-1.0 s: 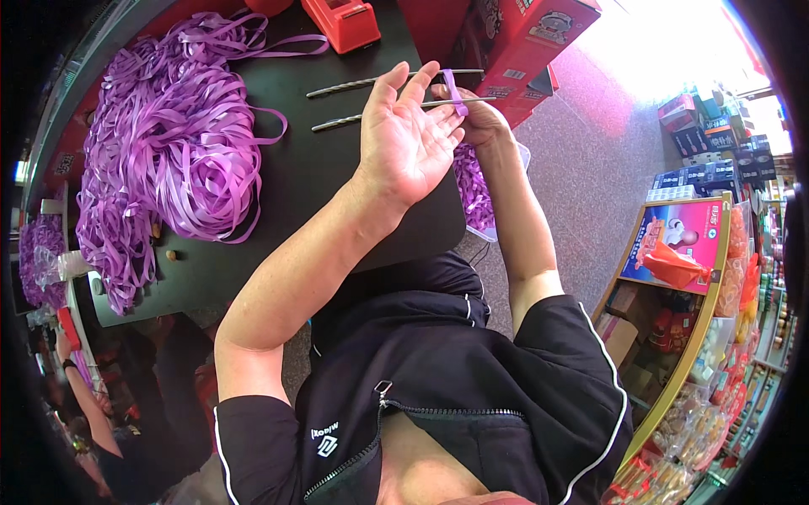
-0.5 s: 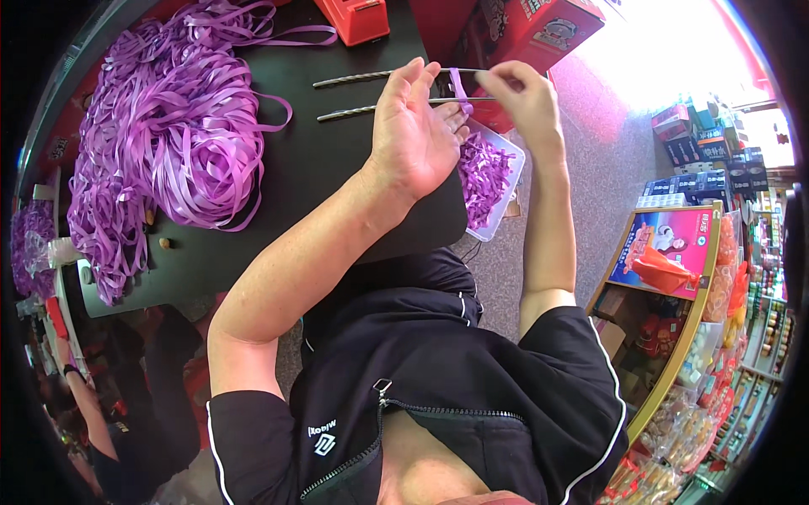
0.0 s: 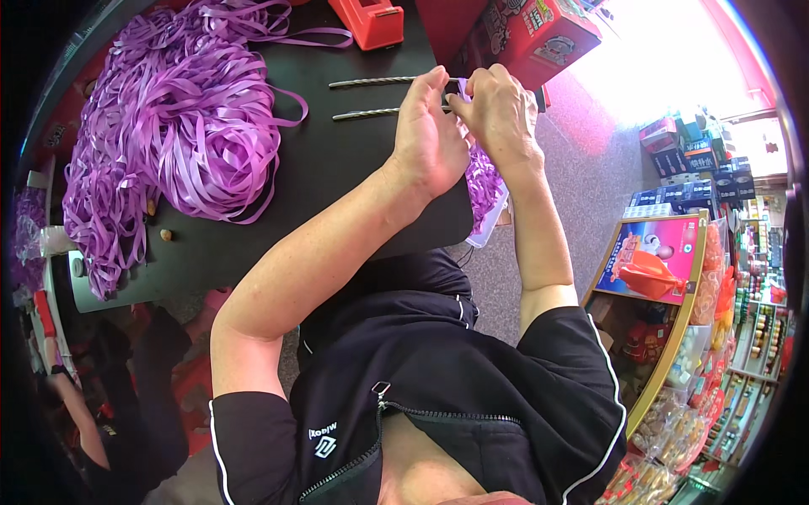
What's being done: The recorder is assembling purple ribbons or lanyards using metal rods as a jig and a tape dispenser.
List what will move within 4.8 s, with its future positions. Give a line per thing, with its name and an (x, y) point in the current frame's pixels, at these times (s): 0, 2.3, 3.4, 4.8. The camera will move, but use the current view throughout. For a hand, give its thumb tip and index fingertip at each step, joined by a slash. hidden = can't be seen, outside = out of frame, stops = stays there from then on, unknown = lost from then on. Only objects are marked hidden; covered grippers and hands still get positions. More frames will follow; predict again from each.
left hand: (434, 71)/(451, 72) (409, 201)/(410, 159) (364, 219)/(368, 186) (245, 280)/(236, 257)
right hand: (458, 99)/(475, 92) (459, 83)/(450, 78) (531, 148)/(535, 140) (165, 99)/(166, 90)

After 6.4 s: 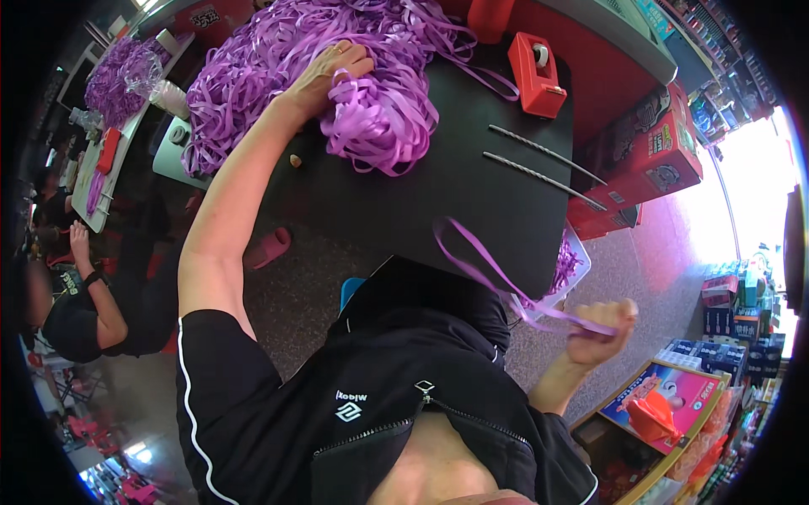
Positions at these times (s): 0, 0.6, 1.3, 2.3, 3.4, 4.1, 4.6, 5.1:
purple ribbon: (518, 297) (631, 285) (632, 293) (598, 205) (571, 187) (557, 193) (541, 206) (542, 215)
left hand: (360, 79)/(370, 67) (530, 142)/(557, 120) (612, 301)/(625, 292) (607, 151)/(612, 144) (578, 168)/(578, 163) (579, 169)/(578, 163) (578, 165)/(578, 157) (579, 163)/(578, 155)
right hand: (629, 322)/(626, 311) (646, 275)/(643, 254) (657, 293)/(658, 275) (619, 200)/(611, 195) (581, 187)/(576, 179) (540, 213)/(541, 207) (510, 249)/(511, 243) (508, 272)/(512, 266)

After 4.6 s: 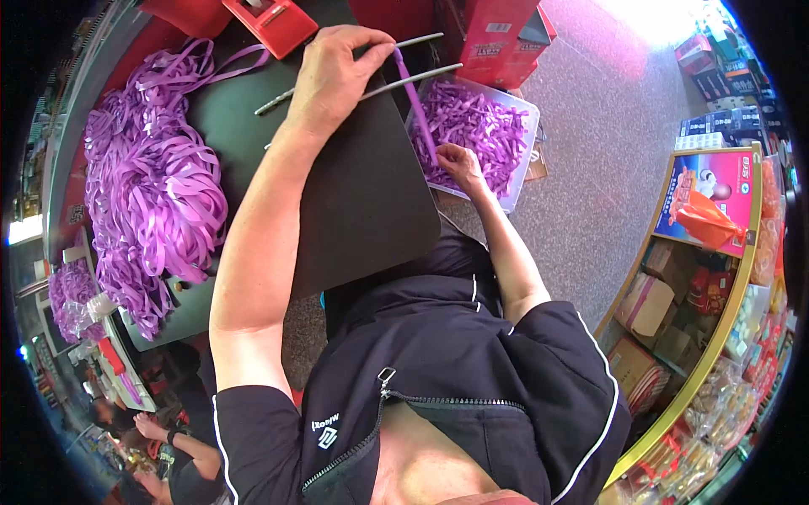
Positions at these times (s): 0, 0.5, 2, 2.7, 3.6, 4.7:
purple ribbon: (416, 105) (418, 117) (480, 162) outside (423, 58) (433, 115)
left hand: (387, 45)/(383, 37) (387, 42)/(385, 32) (398, 40)/(400, 34) (402, 45)/(406, 40) (395, 45)/(392, 31) (392, 45)/(394, 36)
right hand: (436, 158)/(434, 150) (446, 186)/(445, 177) (531, 293)/(552, 254) unknown

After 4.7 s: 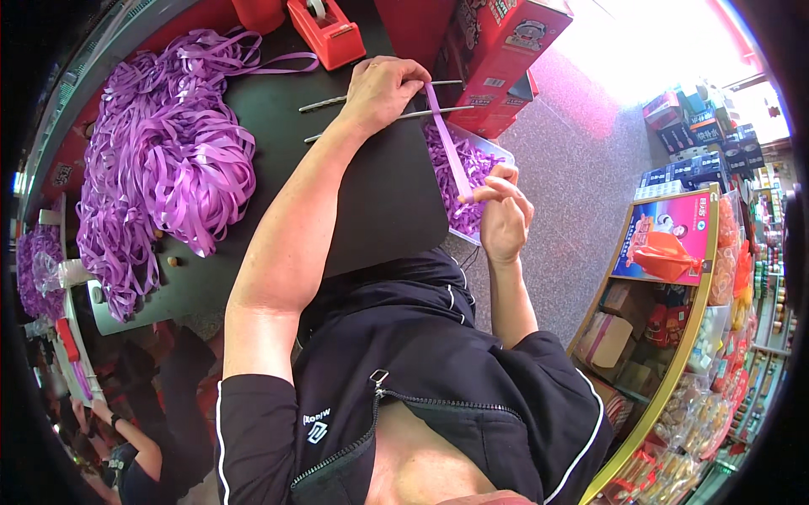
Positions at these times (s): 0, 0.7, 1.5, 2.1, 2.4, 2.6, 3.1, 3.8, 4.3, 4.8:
purple ribbon: (447, 141) (431, 77) (435, 103) (434, 104) (433, 107) (430, 97) (429, 100) (426, 101) (431, 99) (424, 104)
left hand: (421, 81)/(421, 75) (419, 85)/(412, 58) (416, 82)/(423, 64) (399, 86)/(402, 70) (452, 82)/(433, 88) (419, 57)/(416, 77) (397, 57)/(415, 67) (401, 54)/(430, 58) (396, 53)/(423, 64) (396, 51)/(438, 49)
right hand: (509, 199)/(484, 174) (468, 22)/(439, 12) (486, 128)/(464, 110) (480, 119)/(454, 118) (483, 104)/(457, 107) (481, 102)/(457, 106) (436, 42)/(423, 35) (334, 4)/(342, 9) outside (356, 15)/(362, 24)

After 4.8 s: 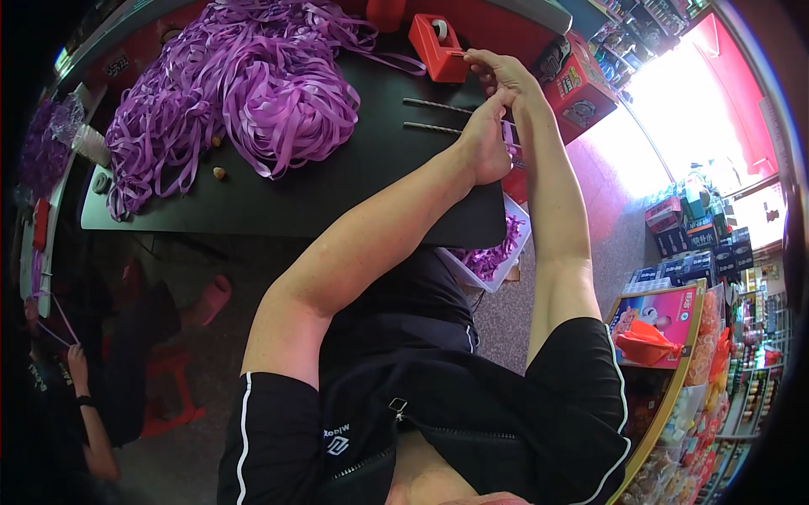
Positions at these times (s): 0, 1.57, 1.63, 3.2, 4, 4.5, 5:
left hand: (507, 84)/(528, 98) (489, 87)/(526, 99) (489, 86)/(525, 98) (507, 112)/(502, 123) (511, 110)/(508, 108) (506, 106)/(498, 119) (506, 107)/(499, 113)
right hand: (469, 50)/(468, 59) (462, 57)/(462, 62) (462, 57)/(462, 62) (517, 121)/(509, 124) (524, 123)/(516, 123) (507, 130)/(503, 131) (503, 132)/(510, 137)

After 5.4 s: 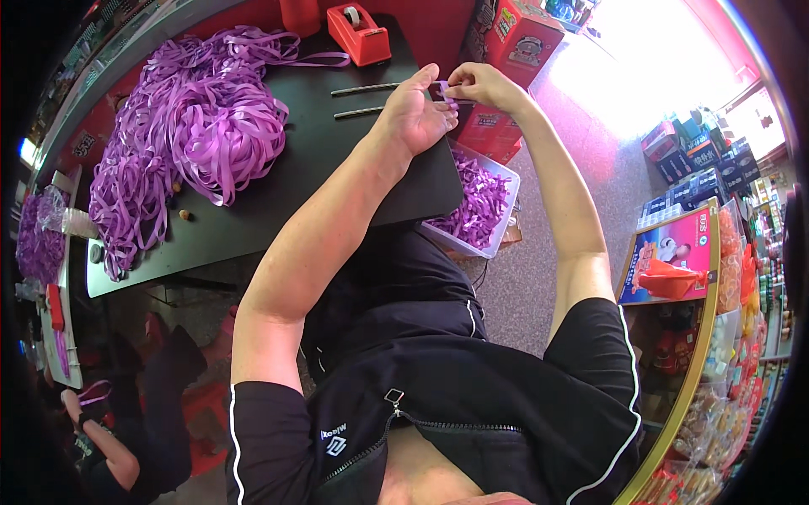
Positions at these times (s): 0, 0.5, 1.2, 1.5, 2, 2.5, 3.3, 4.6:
right hand: (446, 94)/(451, 86) (462, 96)/(452, 95) (438, 103)/(428, 95) (448, 100)/(437, 100) (455, 91)/(453, 96) (481, 84)/(472, 94) (472, 88)/(471, 98) (436, 97)/(432, 95)

